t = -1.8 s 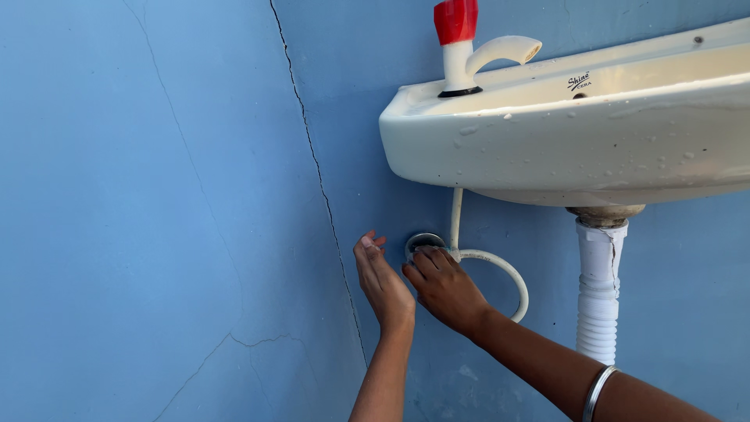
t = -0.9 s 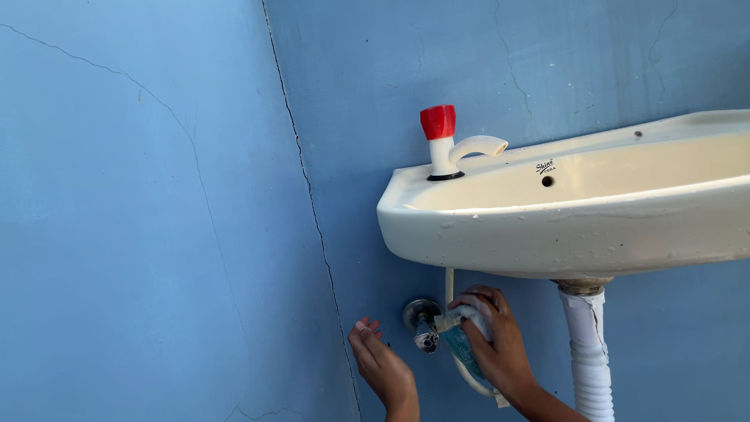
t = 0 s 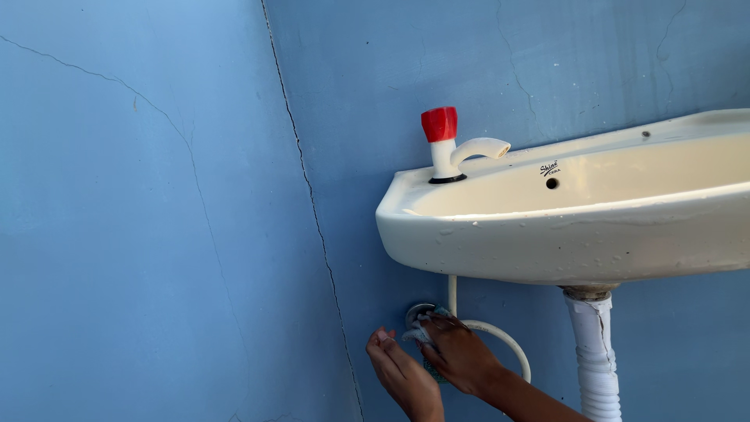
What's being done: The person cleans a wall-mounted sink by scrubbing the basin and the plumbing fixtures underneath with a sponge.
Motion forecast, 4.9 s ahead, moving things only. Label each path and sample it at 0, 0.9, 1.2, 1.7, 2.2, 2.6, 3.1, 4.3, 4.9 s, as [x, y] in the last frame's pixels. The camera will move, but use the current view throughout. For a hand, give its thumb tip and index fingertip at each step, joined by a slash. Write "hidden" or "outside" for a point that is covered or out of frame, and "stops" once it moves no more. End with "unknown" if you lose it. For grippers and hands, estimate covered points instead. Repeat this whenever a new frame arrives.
teal scrub sponge: [424, 332] [452, 330] [480, 328] [468, 324] [481, 340] [471, 337] [466, 304] [478, 337] [462, 338]
left hand: [379, 338]/[385, 331] [448, 344]/[421, 340] [446, 345]/[419, 336] [448, 345]/[420, 335] [448, 351]/[420, 341] stops
right hand: [416, 343]/[421, 323] [469, 343]/[449, 317] [485, 355]/[461, 331] [481, 351]/[459, 334] [480, 346]/[479, 316] [475, 340]/[467, 308] [464, 277]/[468, 287] [462, 316]/[469, 311] [467, 344]/[464, 312]

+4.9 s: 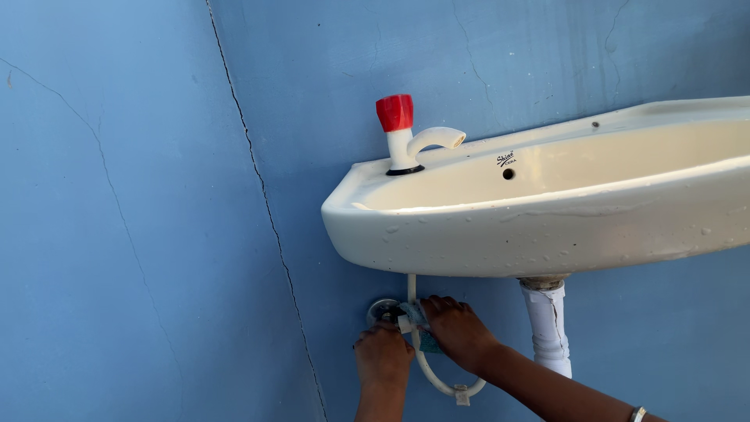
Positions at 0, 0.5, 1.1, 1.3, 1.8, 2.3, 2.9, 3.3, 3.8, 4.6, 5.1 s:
teal scrub sponge: [422, 328] [428, 375] [450, 379] [486, 369] [477, 418] [469, 374] [467, 374] [451, 378] [478, 339] [475, 333] [460, 372]
left hand: [406, 343]/[379, 335] [408, 342]/[405, 349] [432, 347]/[431, 351] [424, 347]/[425, 352] [426, 346]/[426, 348] [426, 343]/[425, 343] [425, 350]/[424, 349] [425, 362]/[422, 346] [436, 350]/[433, 342] [436, 356]/[435, 350] [434, 361]/[435, 354]
right hand: [427, 334]/[425, 302] [438, 385]/[437, 355] [451, 377]/[455, 380] [466, 381]/[469, 379] [461, 387]/[463, 385] [470, 365]/[471, 362] [469, 365]/[479, 359] [454, 369]/[450, 367] [475, 334]/[474, 330] [473, 332]/[476, 321] [462, 372]/[454, 365]

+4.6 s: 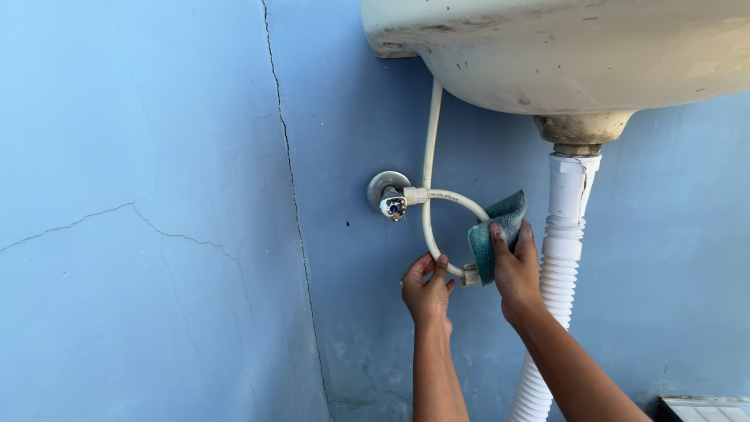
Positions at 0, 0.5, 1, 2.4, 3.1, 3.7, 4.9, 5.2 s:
teal scrub sponge: [495, 236] [471, 275] [500, 262] [451, 282] [482, 235] [485, 255] [480, 256] [436, 203]
left hand: [446, 256]/[443, 253] [444, 259]/[443, 256] [441, 265]/[421, 261] [417, 281]/[421, 259] [464, 292]/[458, 277] [441, 274]/[450, 283] [443, 262]/[446, 266] [447, 263]/[445, 264]
right hand: [494, 231]/[496, 225] [475, 272]/[463, 271] [507, 256]/[506, 258] [451, 274]/[443, 280] [483, 240]/[492, 209] [463, 247]/[477, 238] [465, 245]/[480, 234] [457, 216]/[451, 190]

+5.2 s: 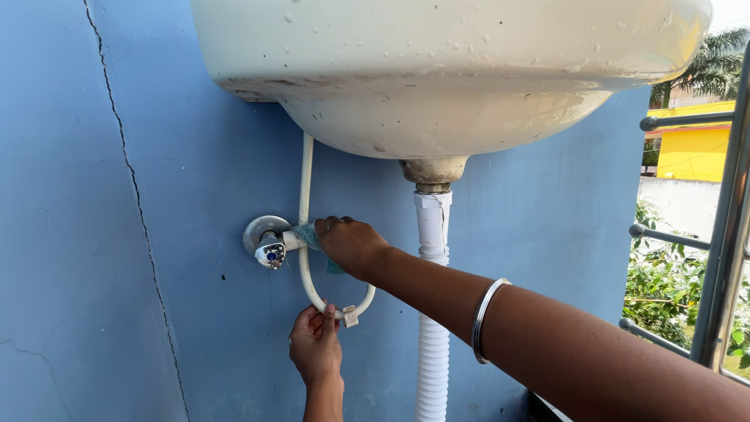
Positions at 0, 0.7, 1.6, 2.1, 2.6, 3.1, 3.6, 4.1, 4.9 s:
teal scrub sponge: [316, 243] [317, 241] [350, 264] [314, 241] [360, 306] [352, 312] [319, 237] [361, 282] [256, 257]
left hand: [333, 304]/[331, 304] [329, 304]/[325, 301] [330, 306]/[327, 303] [330, 304]/[327, 301] [330, 308]/[329, 304] [330, 311]/[329, 306] [330, 309]/[329, 305] [328, 308]/[328, 305] [268, 331]/[234, 315]
right hand: [338, 253]/[330, 227] [332, 257]/[331, 229] [340, 257]/[354, 244] [330, 250]/[325, 223] [353, 287]/[365, 287] [358, 296]/[367, 294] [337, 266]/[324, 222] [343, 263]/[355, 267] [259, 248]/[251, 234]

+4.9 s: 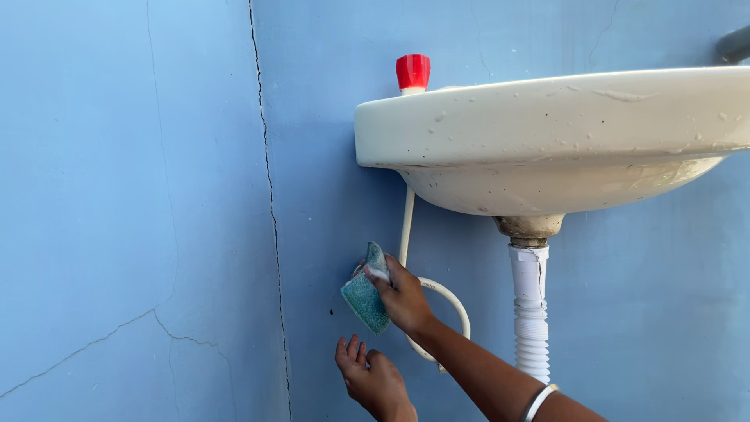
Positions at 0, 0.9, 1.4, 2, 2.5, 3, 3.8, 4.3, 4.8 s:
teal scrub sponge: [367, 293] [357, 303] [356, 309] [361, 309] [357, 312] [366, 309] [362, 291] stops
left hand: [371, 358]/[343, 341] [349, 354]/[322, 338] [336, 360]/[320, 346] [335, 364]/[320, 351] [339, 369]/[321, 357] [356, 337]/[335, 316] [363, 350]/[355, 323] [356, 365]/[354, 332] [329, 361]/[340, 321]
right hand: [370, 286]/[363, 274] [331, 292]/[348, 285] [336, 306]/[352, 292] [338, 306]/[359, 295] [327, 306]/[351, 301] [341, 297]/[358, 289] [348, 271]/[363, 279] [336, 268]/[350, 280] [339, 274]/[354, 282]

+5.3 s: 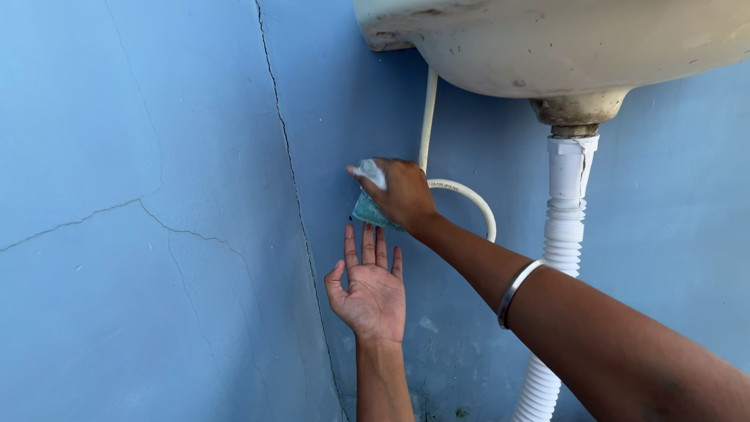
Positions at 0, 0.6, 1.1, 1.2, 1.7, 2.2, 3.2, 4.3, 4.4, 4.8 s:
left hand: [339, 261]/[351, 224] [340, 265]/[348, 228] [336, 266]/[345, 229] [334, 268]/[341, 230] [331, 266]/[337, 229] [328, 268]/[328, 234] [337, 261]/[340, 225] [337, 265]/[337, 232] [338, 263]/[337, 231] [334, 261]/[340, 226]
right hand: [352, 178]/[368, 173] [343, 171]/[367, 189] [346, 187]/[367, 184] [349, 174]/[373, 188] [347, 183]/[367, 183] [350, 203]/[369, 194] [390, 231]/[382, 181] [347, 211]/[363, 199] [341, 182]/[366, 189] [367, 221]/[368, 191]

